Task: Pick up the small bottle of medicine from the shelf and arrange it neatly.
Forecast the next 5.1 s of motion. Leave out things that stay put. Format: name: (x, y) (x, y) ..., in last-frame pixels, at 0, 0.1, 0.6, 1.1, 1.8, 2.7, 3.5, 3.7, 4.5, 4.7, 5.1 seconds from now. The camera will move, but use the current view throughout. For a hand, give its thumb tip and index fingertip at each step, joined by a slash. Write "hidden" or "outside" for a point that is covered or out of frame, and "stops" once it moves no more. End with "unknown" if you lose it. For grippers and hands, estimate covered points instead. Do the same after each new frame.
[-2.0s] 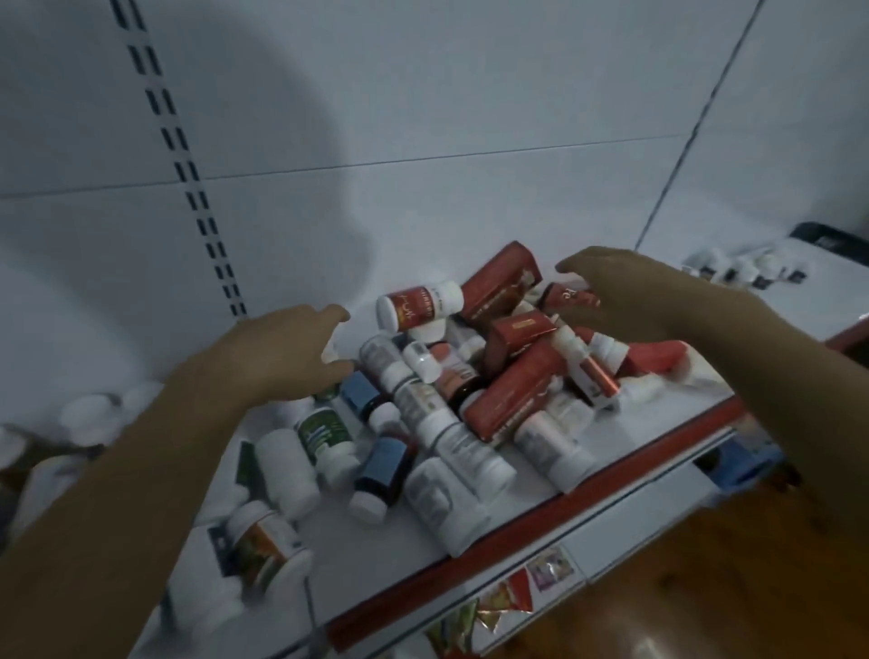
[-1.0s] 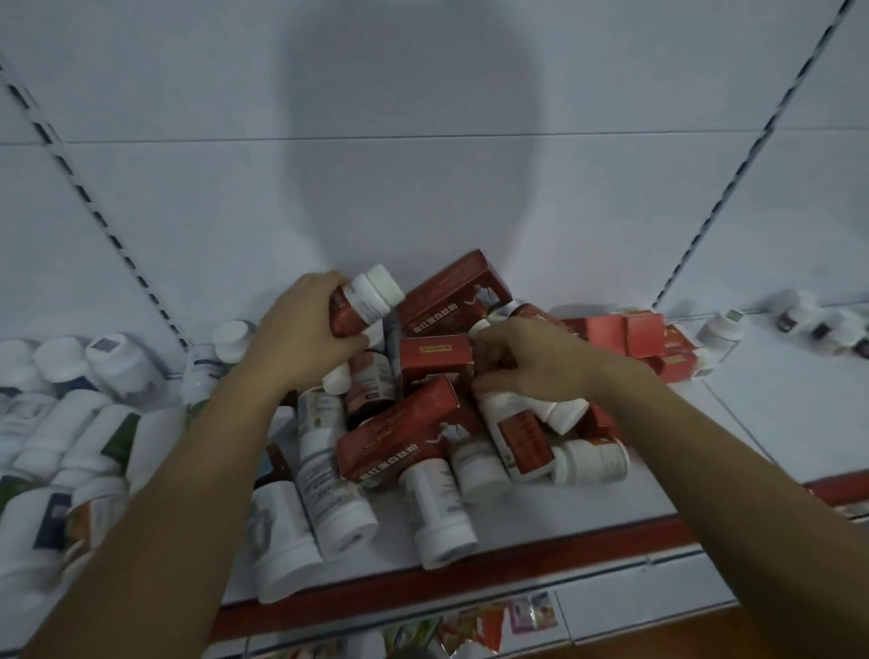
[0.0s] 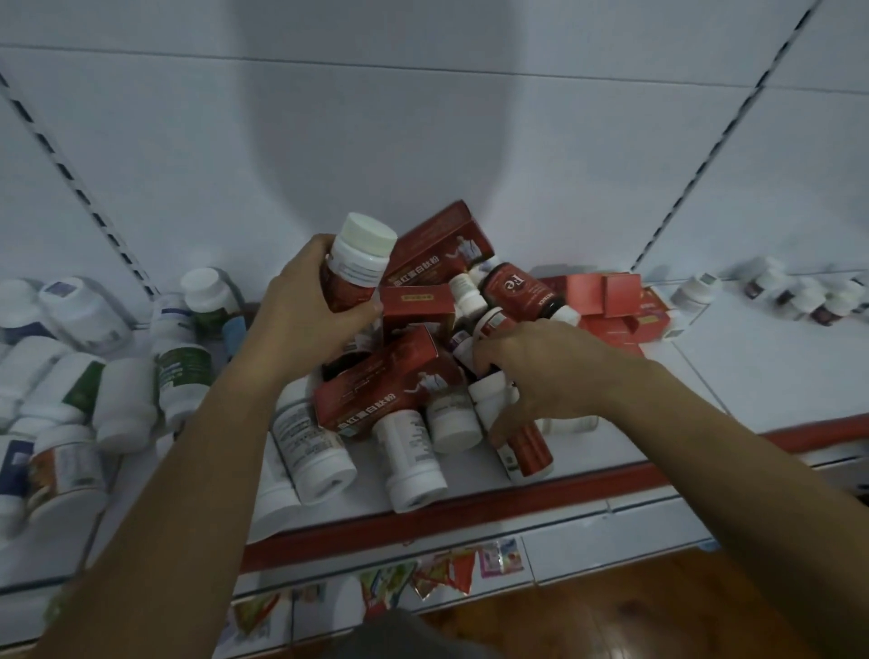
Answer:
white bottle with red label: (356, 264) (355, 262) (292, 259) outside outside outside stops
white bottle with red label: (513, 432) (516, 430) (490, 288) (12, 190) outside hidden hidden hidden outside stops
dark red medicine box: (386, 383) (386, 383) (386, 383) (386, 383) (386, 383) (386, 383) (411, 356) (406, 355) outside outside outside
dark red medicine box: (415, 308) (415, 308) (415, 308) (415, 308) hidden hidden (439, 300) (435, 306) (281, 227) (61, 225) outside
left hand: (383, 306)/(364, 253) (384, 302)/(362, 253) (325, 300)/(299, 253) outside outside outside (437, 383)/(433, 318) (429, 373)/(424, 326) outside outside outside
right hand: (487, 443)/(480, 375) (485, 437)/(483, 371) (465, 297)/(466, 239) outside outside (195, 288)/(220, 255) (464, 266)/(464, 293) (450, 279)/(464, 297) (308, 195)/(329, 189) (103, 206)/(143, 200) outside

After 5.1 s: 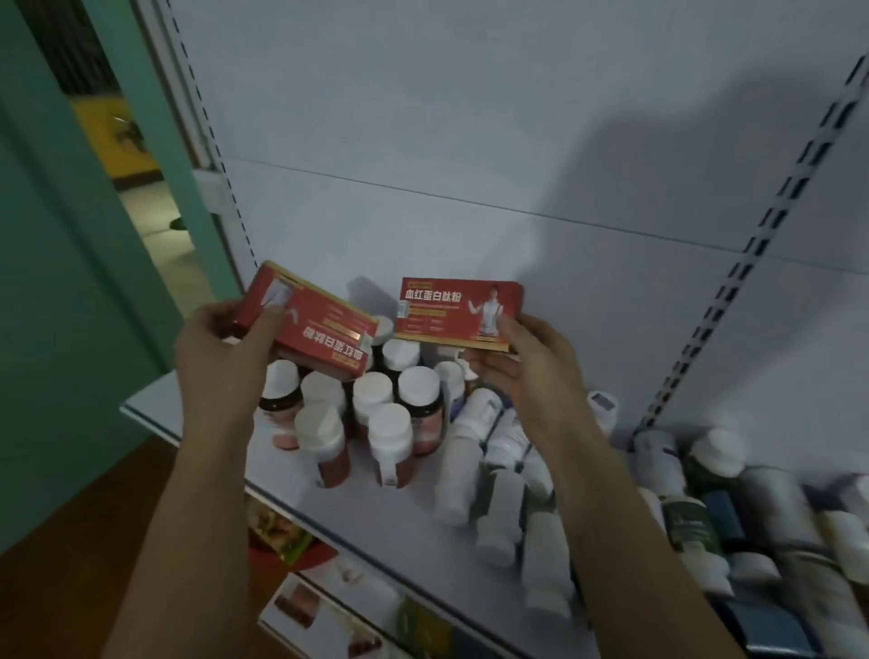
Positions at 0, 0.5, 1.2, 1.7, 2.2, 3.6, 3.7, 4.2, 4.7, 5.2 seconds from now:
dark red medicine box: (307, 321) (323, 274) (282, 296) (294, 301) (286, 299) stops
dark red medicine box: (459, 312) (432, 298) (346, 282) (340, 298) stops
dark red medicine box: outside outside outside outside outside outside outside outside outside (308, 365)
small bright red box: outside outside outside outside outside outside outside outside outside (518, 336)
small bright red box: hidden hidden hidden hidden hidden outside outside outside outside (641, 414)
left hand: (283, 296)/(256, 303) (294, 255)/(263, 245) (288, 293)/(266, 273) (293, 291)/(283, 281) (537, 348)/(528, 325) outside outside outside outside (307, 336)/(271, 263)
right hand: (499, 318)/(500, 318) (461, 308)/(484, 288) (360, 277)/(368, 257) (389, 299)/(395, 290) (689, 381)/(689, 370) outside outside outside outside (539, 330)/(510, 272)

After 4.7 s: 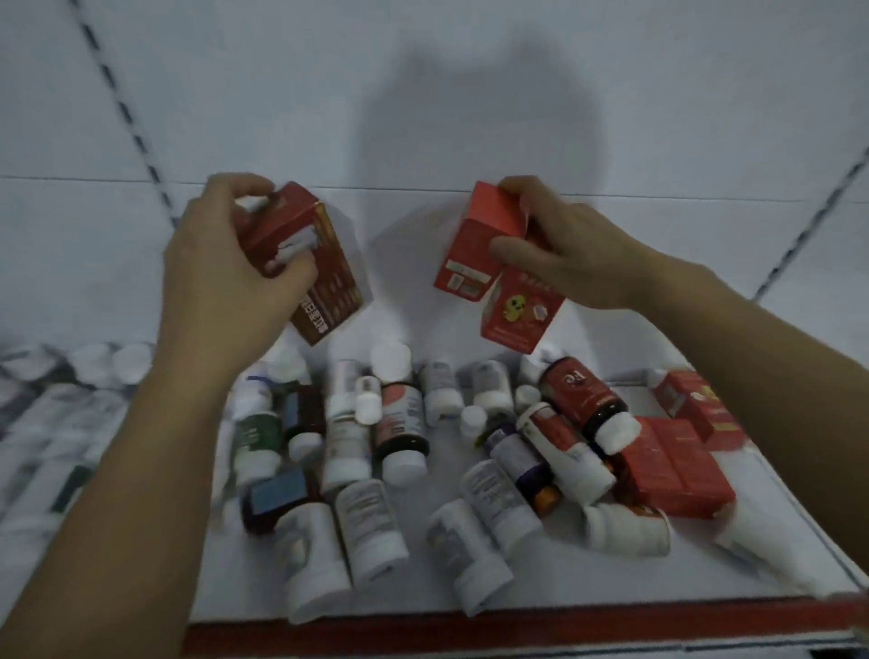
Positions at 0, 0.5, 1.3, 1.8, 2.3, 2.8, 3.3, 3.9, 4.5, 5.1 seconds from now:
dark red medicine box: (304, 262) outside outside outside outside outside outside outside stops
small bright red box: (479, 240) outside outside outside outside outside outside hidden hidden hidden
small bright red box: (523, 306) outside outside outside outside outside outside outside stops
left hand: (307, 256)/(278, 194) outside outside outside outside outside outside outside (500, 378)/(497, 333) (681, 516)/(676, 438)
right hand: (494, 238)/(499, 195) outside outside outside outside outside outside (175, 340)/(195, 320) (692, 385)/(706, 360) (723, 434)/(728, 414)

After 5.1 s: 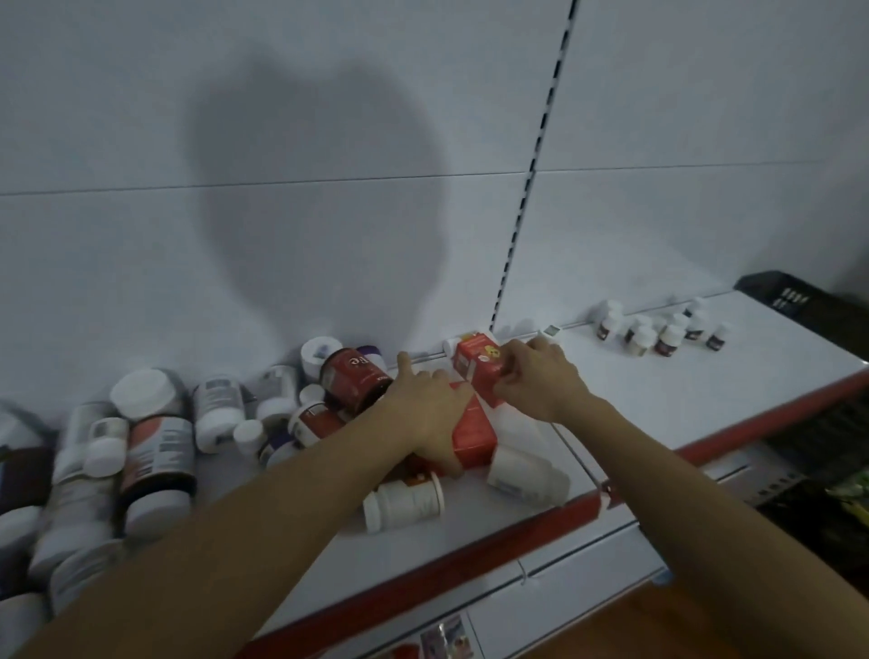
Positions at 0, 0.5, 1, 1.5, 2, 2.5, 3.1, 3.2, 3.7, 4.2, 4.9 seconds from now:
pair of bright red boxes: (470, 428) (458, 333) outside hidden outside outside outside outside outside outside outside
small bright red box: (482, 364) (513, 356) (147, 316) outside outside outside outside outside outside outside outside
left hand: (463, 473)/(462, 401) (476, 342)/(432, 321) outside unknown
right hand: (493, 389)/(506, 368) (503, 355)/(524, 333) (165, 289)/(171, 225) outside outside outside outside outside outside outside outside

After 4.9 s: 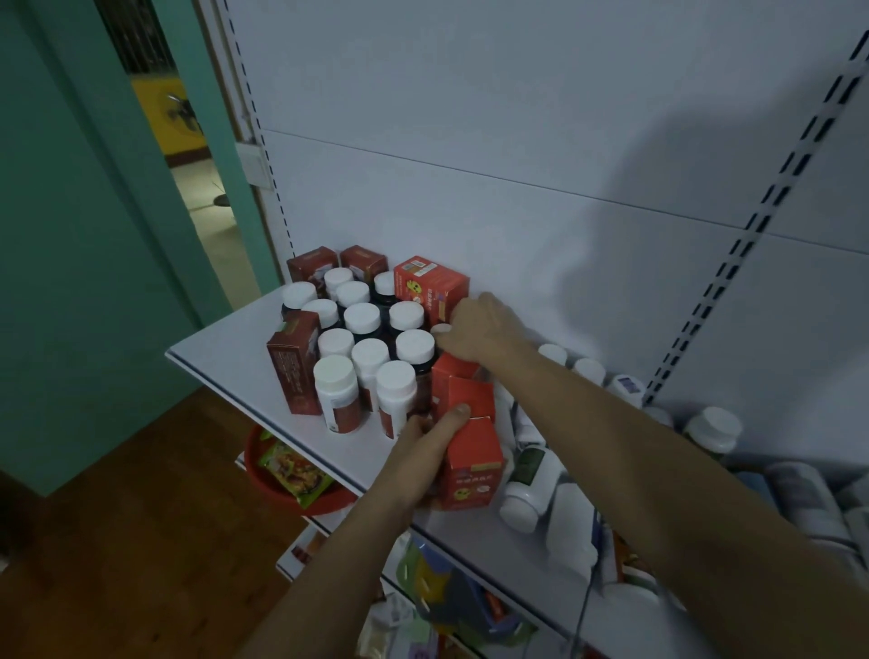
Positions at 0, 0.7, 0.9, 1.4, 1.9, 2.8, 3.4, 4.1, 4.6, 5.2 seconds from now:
small bright red box: (430, 287) (430, 287) (430, 287) (430, 287) (420, 285) (465, 292) (459, 328) stops
pair of bright red boxes: (470, 446) (469, 446) (470, 442) (478, 430) (476, 430) (477, 429) (477, 423) (466, 446) (464, 443) (464, 437)
white bottle with blue label: (443, 333) (447, 325) (489, 309) (652, 432) (649, 431) stops
white medicine bottle: (480, 442) (480, 442) (480, 442) (480, 442) (480, 442) (480, 442) (480, 442) (480, 442) (514, 442) (510, 429)
left hand: (463, 398)/(454, 413) (465, 399)/(453, 419) (467, 394)/(456, 413) (476, 380)/(471, 382) (470, 386)/(463, 389) (469, 385)/(456, 390) (461, 376)/(459, 385) (514, 438)/(529, 387) (490, 455)/(475, 396) (454, 446)/(473, 382)
right hand: (438, 325)/(463, 324) (440, 322)/(468, 334) (497, 292)/(513, 300) (632, 399)/(619, 358) (436, 327)/(439, 267) (453, 277)/(461, 260) (470, 311)/(469, 306) (582, 378)/(572, 367) (505, 454)/(496, 406) (502, 439)/(487, 412)

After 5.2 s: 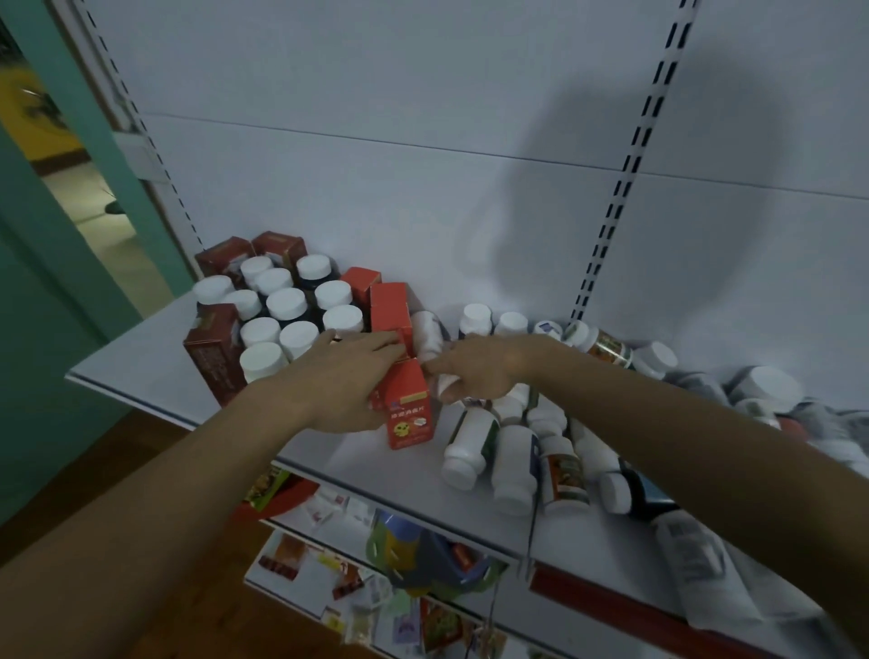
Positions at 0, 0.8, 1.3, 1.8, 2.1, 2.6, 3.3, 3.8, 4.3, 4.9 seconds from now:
white medicine bottle: (447, 385) (618, 315) (665, 324) outside outside outside stops
white bottle with blue label: (428, 334) (462, 314) (485, 300) (819, 377) outside outside outside stops
dark bottle with red Fe label: hidden outside outside outside outside outside outside outside (797, 401) (676, 394)
dark bottle with pink label: hidden (798, 474) (798, 474) (798, 474) (798, 474) (798, 474) (798, 474) (798, 474) (798, 473) (793, 445)
left hand: (396, 410)/(408, 348) (423, 367)/(440, 323) (505, 323)/(499, 278) outside outside outside outside outside (833, 415)/(831, 360) (709, 404)/(702, 361)
right hand: (443, 397)/(427, 376) (638, 322)/(637, 296) (680, 327)/(669, 302) outside outside outside outside outside outside (855, 475)/(838, 428)

